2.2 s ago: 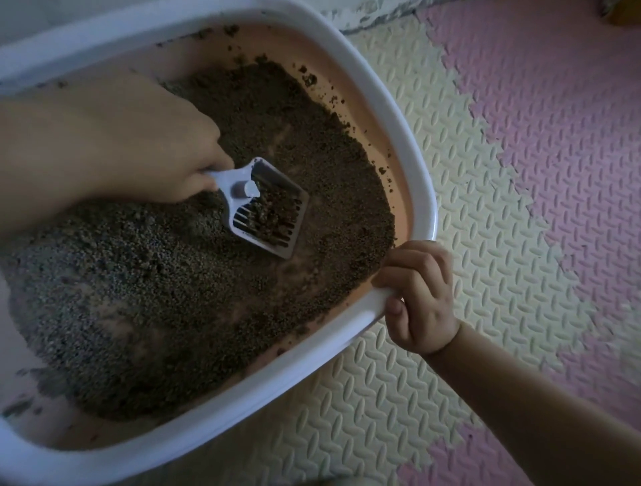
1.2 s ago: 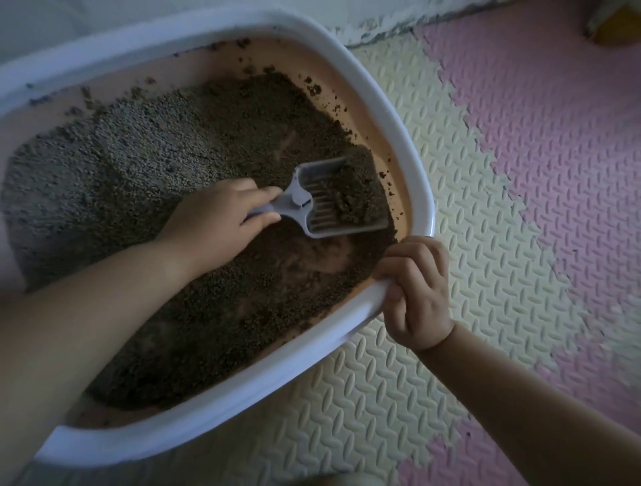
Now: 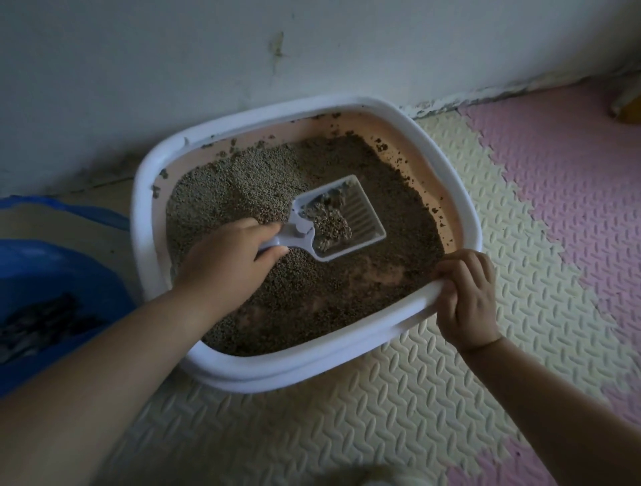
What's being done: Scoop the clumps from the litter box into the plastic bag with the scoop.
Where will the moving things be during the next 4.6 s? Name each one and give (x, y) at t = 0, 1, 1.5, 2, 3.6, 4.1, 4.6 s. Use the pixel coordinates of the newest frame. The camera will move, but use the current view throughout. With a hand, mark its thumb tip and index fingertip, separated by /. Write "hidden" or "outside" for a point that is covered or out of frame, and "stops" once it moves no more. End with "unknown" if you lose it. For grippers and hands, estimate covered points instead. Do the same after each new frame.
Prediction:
pale lavender slotted litter scoop: (322, 223) hidden hidden (332, 291) (306, 259) (363, 274) (365, 265)

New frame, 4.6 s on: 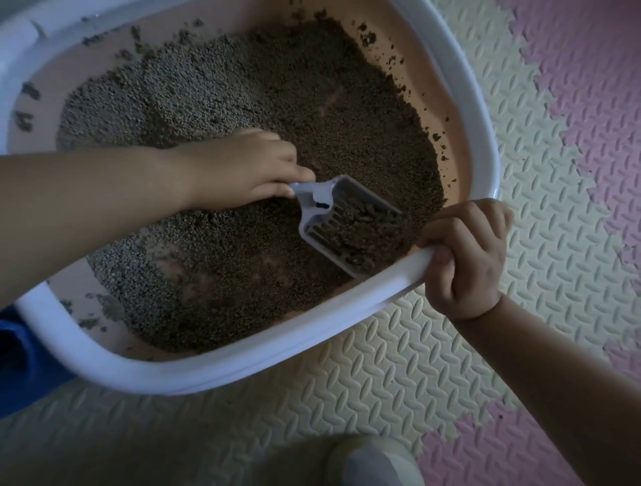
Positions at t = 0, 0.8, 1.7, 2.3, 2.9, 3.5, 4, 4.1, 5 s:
pale lavender slotted litter scoop: (339, 218) (260, 184) (157, 144) (142, 160) (158, 154) (187, 136) (231, 156) (247, 178) (197, 129)
left hand: (293, 192)/(316, 176) (193, 184)/(208, 146) (129, 194)/(143, 189) (200, 202)/(197, 194) (148, 162)/(220, 183) (107, 156)/(236, 181) (18, 120)/(111, 158) outside (45, 189)/outside
right hand: (450, 228)/(429, 234) (447, 233)/(427, 235) (446, 235)/(427, 234) (217, 299)/(251, 264) (234, 271)/(249, 247) (260, 250)/(257, 234) (298, 222)/(318, 223) (319, 227)/(341, 229) (240, 182)/(259, 190)

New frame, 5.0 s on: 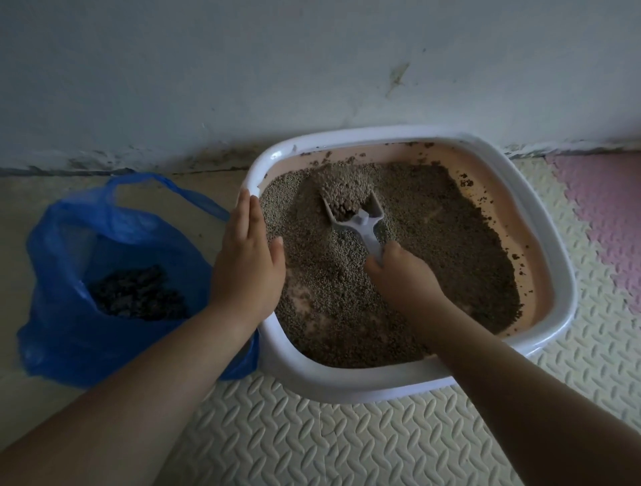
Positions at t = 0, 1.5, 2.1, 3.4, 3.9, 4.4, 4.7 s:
pale lavender slotted litter scoop: (358, 215) (395, 230) (383, 227) (155, 310) (102, 311) (108, 280) (101, 293)
blue plastic bag: (125, 283) (125, 283) (125, 283) (117, 326) (105, 330) (97, 325) (98, 321)
left hand: (280, 233)/(254, 193) (280, 238)/(254, 193) (281, 233)/(252, 191) (24, 344)/(41, 287) (34, 344)/(14, 238) (22, 346)/outside (21, 346)/outside
right hand: (378, 255)/(384, 263) (421, 296)/(435, 303) (413, 296)/(421, 302) (234, 332)/(238, 330) (159, 310)/(164, 294) (236, 308)/(188, 285) (196, 307)/(184, 290)

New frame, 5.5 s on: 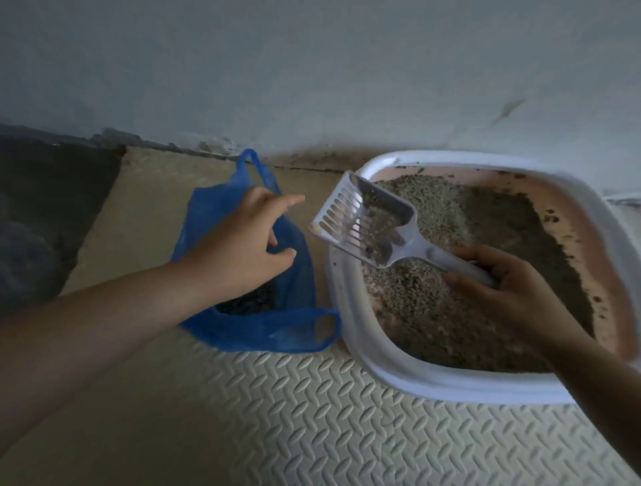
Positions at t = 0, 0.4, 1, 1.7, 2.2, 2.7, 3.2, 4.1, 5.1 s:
pale lavender slotted litter scoop: (389, 233) (496, 297) (468, 291) (442, 226) (507, 245) (516, 257) (511, 261) (482, 272) (499, 233)
left hand: (295, 246)/(306, 190) (378, 248)/(358, 205) (371, 244)/(356, 202) stops
right hand: (441, 277)/(439, 267) (553, 326)/(539, 302) (496, 297)/(486, 309) (450, 266)/(457, 284) (518, 306)/(532, 330) (541, 325)/(558, 357) (535, 329)/(560, 362) (505, 285)/(509, 305) (501, 287)/(518, 305)

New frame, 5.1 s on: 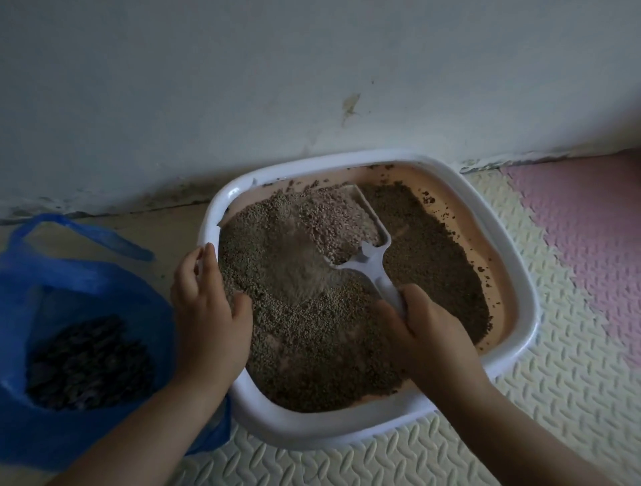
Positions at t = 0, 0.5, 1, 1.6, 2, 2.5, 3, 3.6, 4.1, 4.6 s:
pale lavender slotted litter scoop: (359, 246) (361, 252) (355, 255) (386, 246) (374, 228) (383, 219) (388, 215) (367, 231) (407, 252) (389, 217)
right hand: (373, 304)/(392, 319) (385, 322)/(402, 332) (391, 332)/(399, 334) (407, 285)/(413, 303) (391, 229)/(407, 251) (392, 243)/(398, 256) (392, 254)/(399, 261) (389, 291)/(396, 300) (427, 271)/(427, 267) (404, 233)/(408, 227)

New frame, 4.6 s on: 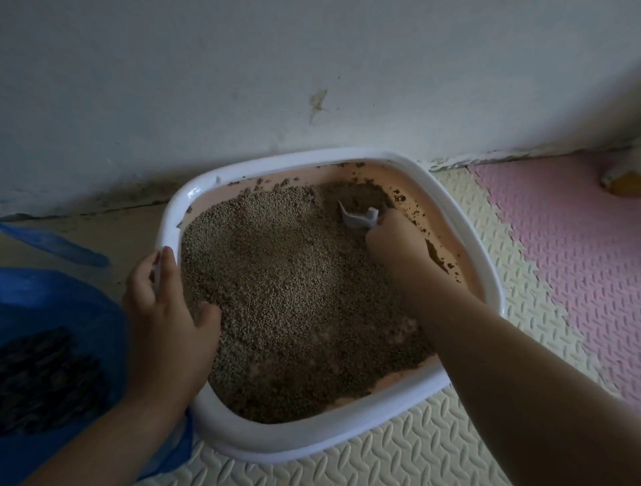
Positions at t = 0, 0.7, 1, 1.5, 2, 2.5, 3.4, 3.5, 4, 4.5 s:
pale lavender slotted litter scoop: (361, 215) (359, 213) (358, 222) (338, 236) (339, 249) (312, 265) (35, 398) (12, 411) (1, 373) (10, 371)
blue plastic bag: (58, 361) (58, 361) (58, 361) (58, 361) (58, 361) (58, 361) outside outside outside outside
left hand: (206, 303)/(168, 252) (206, 301)/(170, 251) (208, 302)/(169, 251) (206, 301)/(167, 249) (207, 301)/(168, 249) (204, 293)/(167, 247) outside outside outside outside
right hand: (375, 231)/(380, 225) (368, 262)/(374, 247) (371, 288)/(378, 265) (362, 306)/(365, 279) (367, 316)/(367, 291) (355, 316)/(350, 290) (133, 393)/(94, 385) (102, 392)/(54, 379) (125, 372)/(96, 357) (117, 369)/(116, 361)

